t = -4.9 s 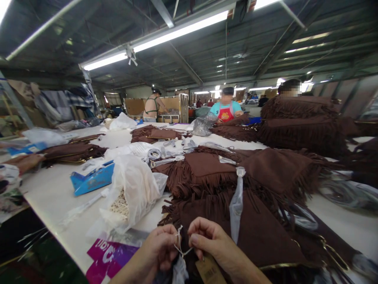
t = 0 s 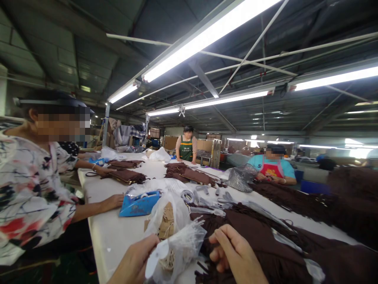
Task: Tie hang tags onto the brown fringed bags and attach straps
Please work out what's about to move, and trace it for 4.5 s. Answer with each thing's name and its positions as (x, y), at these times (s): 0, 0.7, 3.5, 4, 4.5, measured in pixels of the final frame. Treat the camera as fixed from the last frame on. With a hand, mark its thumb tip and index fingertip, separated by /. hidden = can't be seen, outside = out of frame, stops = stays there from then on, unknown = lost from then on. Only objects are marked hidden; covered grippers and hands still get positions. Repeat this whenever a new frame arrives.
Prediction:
brown fringed bag: (346, 266) (346, 266) (346, 266) (346, 266) (375, 280)
bundle of clear plastic tag fasteners: (176, 247) (173, 232) hidden hidden hidden
left hand: (161, 251)/(158, 259) (174, 247)/(176, 254) unknown
right hand: (212, 228)/(211, 245) (180, 251)/(181, 265) outside outside unknown

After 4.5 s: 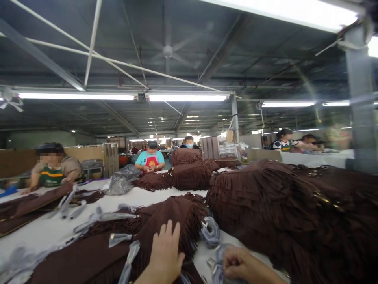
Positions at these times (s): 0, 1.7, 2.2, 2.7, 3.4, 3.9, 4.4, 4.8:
brown fringed bag: (171, 223) hidden hidden (128, 226) stops
right hand: (227, 275)/(229, 275) (231, 242)/(234, 250) (243, 237)/(242, 239) (242, 235)/(242, 240) (244, 242)/(243, 243) (237, 224)/(237, 224) unknown

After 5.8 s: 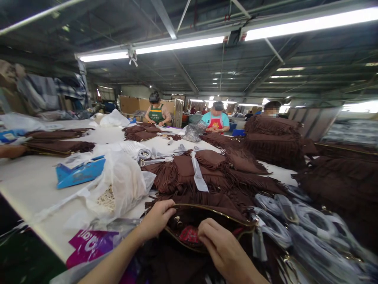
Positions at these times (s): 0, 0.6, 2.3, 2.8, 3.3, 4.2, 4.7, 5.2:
brown fringed bag with gold zipper: (210, 225) (207, 222) hidden hidden hidden (220, 221) (224, 221) (226, 222)
coiled plastic-wrapped strap: (272, 226) (272, 226) (272, 226) (274, 223) (249, 188) (157, 221) stops
left hand: (175, 211)/(174, 216) (174, 210)/(174, 209) unknown
right hand: (203, 235)/(202, 247) (191, 225)/(189, 234) unknown

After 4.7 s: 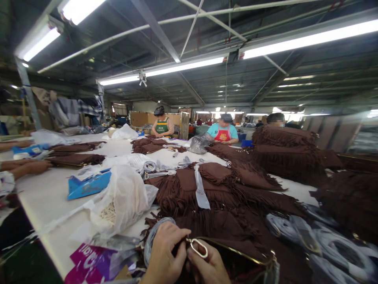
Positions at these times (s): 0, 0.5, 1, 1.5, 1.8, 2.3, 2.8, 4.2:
brown fringed bag with gold zipper: (227, 245) (230, 247) (228, 245) (229, 247) (227, 248) (226, 248) (226, 250) (214, 264)
coiled plastic-wrapped strap: (158, 238) (157, 238) (160, 237) (161, 241) (162, 241) (162, 242) (163, 243) (166, 237)
left hand: (182, 241)/(192, 236) (187, 231)/(189, 241) (184, 232)/(188, 239) (194, 248)/(191, 263) (191, 252)/(186, 263) (190, 253)/(186, 263) (190, 256)/(187, 265) (156, 236)/(161, 228)
right hand: (185, 247)/(189, 261) (189, 254)/(192, 256) (192, 262)/(188, 258) (198, 243)/(200, 233) (197, 245)/(200, 235) (197, 247)/(199, 236) (194, 247)/(200, 248) (207, 243)/(210, 251)

